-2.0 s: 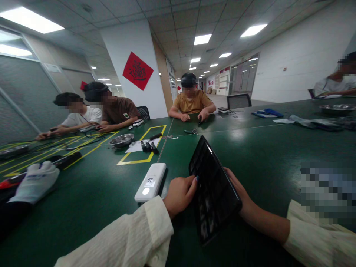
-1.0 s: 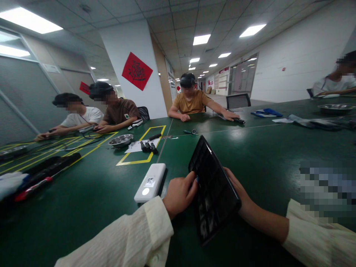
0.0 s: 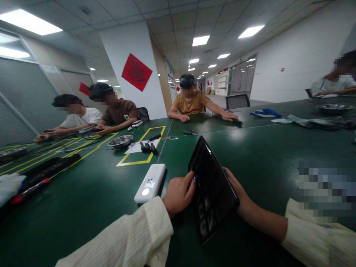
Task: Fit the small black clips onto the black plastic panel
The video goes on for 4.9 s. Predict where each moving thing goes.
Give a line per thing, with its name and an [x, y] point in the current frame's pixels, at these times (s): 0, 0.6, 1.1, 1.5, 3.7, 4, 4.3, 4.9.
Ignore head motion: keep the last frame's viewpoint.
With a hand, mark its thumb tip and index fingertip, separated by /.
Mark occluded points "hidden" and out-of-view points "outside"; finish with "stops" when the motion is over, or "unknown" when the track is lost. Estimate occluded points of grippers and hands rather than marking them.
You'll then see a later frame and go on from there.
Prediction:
black plastic panel: [212, 189] [209, 189] [209, 189] [208, 189] [196, 187] [198, 188] [192, 197] [195, 180]
small black clip: hidden hidden hidden hidden [213, 165] [207, 164] [196, 163] [196, 161]
left hand: [195, 181]/[195, 182] [196, 179]/[193, 190] [196, 179]/[193, 191] [196, 179]/[194, 190] [180, 175]/[180, 174] [165, 164]/[167, 165] [171, 166]/[173, 165] [171, 172]/[173, 173]
right hand: [221, 174]/[216, 170] [220, 176]/[213, 168] [219, 177]/[213, 167] [219, 176]/[214, 169] [208, 169]/[206, 159] [201, 169]/[197, 158] [194, 179]/[193, 155] [183, 221]/[173, 201]

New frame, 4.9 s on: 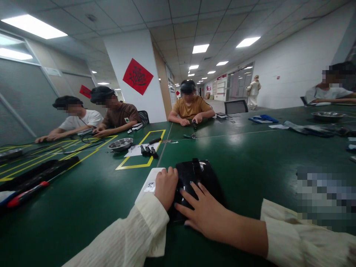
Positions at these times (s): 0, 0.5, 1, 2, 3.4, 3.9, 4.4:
black plastic panel: [198, 184] [204, 181] [228, 169] [280, 154] [283, 147] stops
right hand: [184, 226]/[174, 206] [193, 219]/[177, 210] [205, 187]/[202, 180] [257, 155]/[254, 152] unknown

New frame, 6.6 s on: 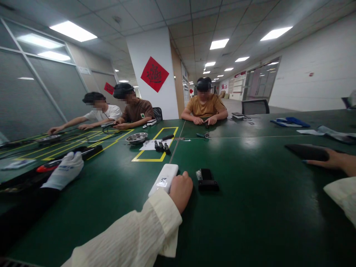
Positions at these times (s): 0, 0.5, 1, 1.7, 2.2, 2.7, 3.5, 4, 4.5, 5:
black plastic panel: hidden [312, 153] [288, 158] [241, 170] [237, 196] stops
left hand: [184, 182]/[185, 186] [184, 182]/[185, 186] [185, 182]/[184, 186] [186, 181]/[186, 184] [180, 171]/[183, 174] [211, 201]/[217, 194] [218, 229]/[224, 225] [218, 229]/[223, 225] [219, 224]/[224, 223] [224, 243]/[223, 241]

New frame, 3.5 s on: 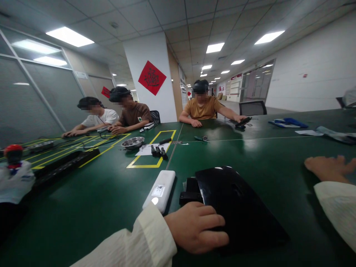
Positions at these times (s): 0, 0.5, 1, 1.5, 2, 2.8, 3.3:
small black clip: [190, 192] [190, 192] [190, 192] [190, 192] [186, 192] [235, 177] [233, 175]
left hand: [219, 247]/[225, 241] [219, 245]/[225, 241] [219, 240]/[226, 239] [226, 265]/[225, 262] [226, 266]/[223, 263] [225, 247]/[227, 242] [223, 240]/[224, 239]
right hand: [307, 162]/[314, 169] [304, 160]/[300, 163] [241, 175]/[237, 175] [220, 192]/[208, 179] [194, 187]/[181, 178] [234, 177]/[232, 158] [242, 163]/[250, 172]

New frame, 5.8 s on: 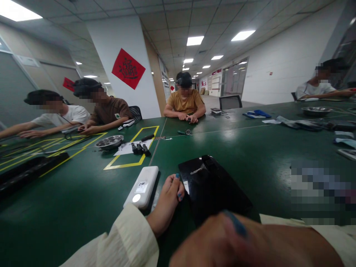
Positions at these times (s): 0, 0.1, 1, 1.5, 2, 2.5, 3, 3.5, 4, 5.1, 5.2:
black plastic panel: [213, 189] [213, 189] [210, 173] [207, 176] [209, 177] [210, 176] [209, 177] [209, 177] [208, 177] [204, 179] [204, 179]
small black clip: [210, 164] [211, 164] [220, 161] [223, 172] hidden hidden hidden hidden [225, 174] [220, 175] [220, 175]

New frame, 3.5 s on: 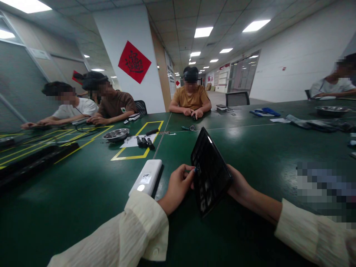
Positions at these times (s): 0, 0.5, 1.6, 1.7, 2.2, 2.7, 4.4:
black plastic panel: [211, 172] [210, 172] [205, 174] [205, 174] [202, 180] [202, 180] hidden
small black clip: hidden [227, 170] [222, 171] [222, 171] [219, 174] [219, 174] hidden
left hand: [196, 171]/[195, 172] [196, 170]/[195, 170] [193, 172]/[194, 173] [193, 172]/[194, 175] [193, 171]/[192, 182] [193, 171]/[195, 182] [195, 172]/[194, 185]

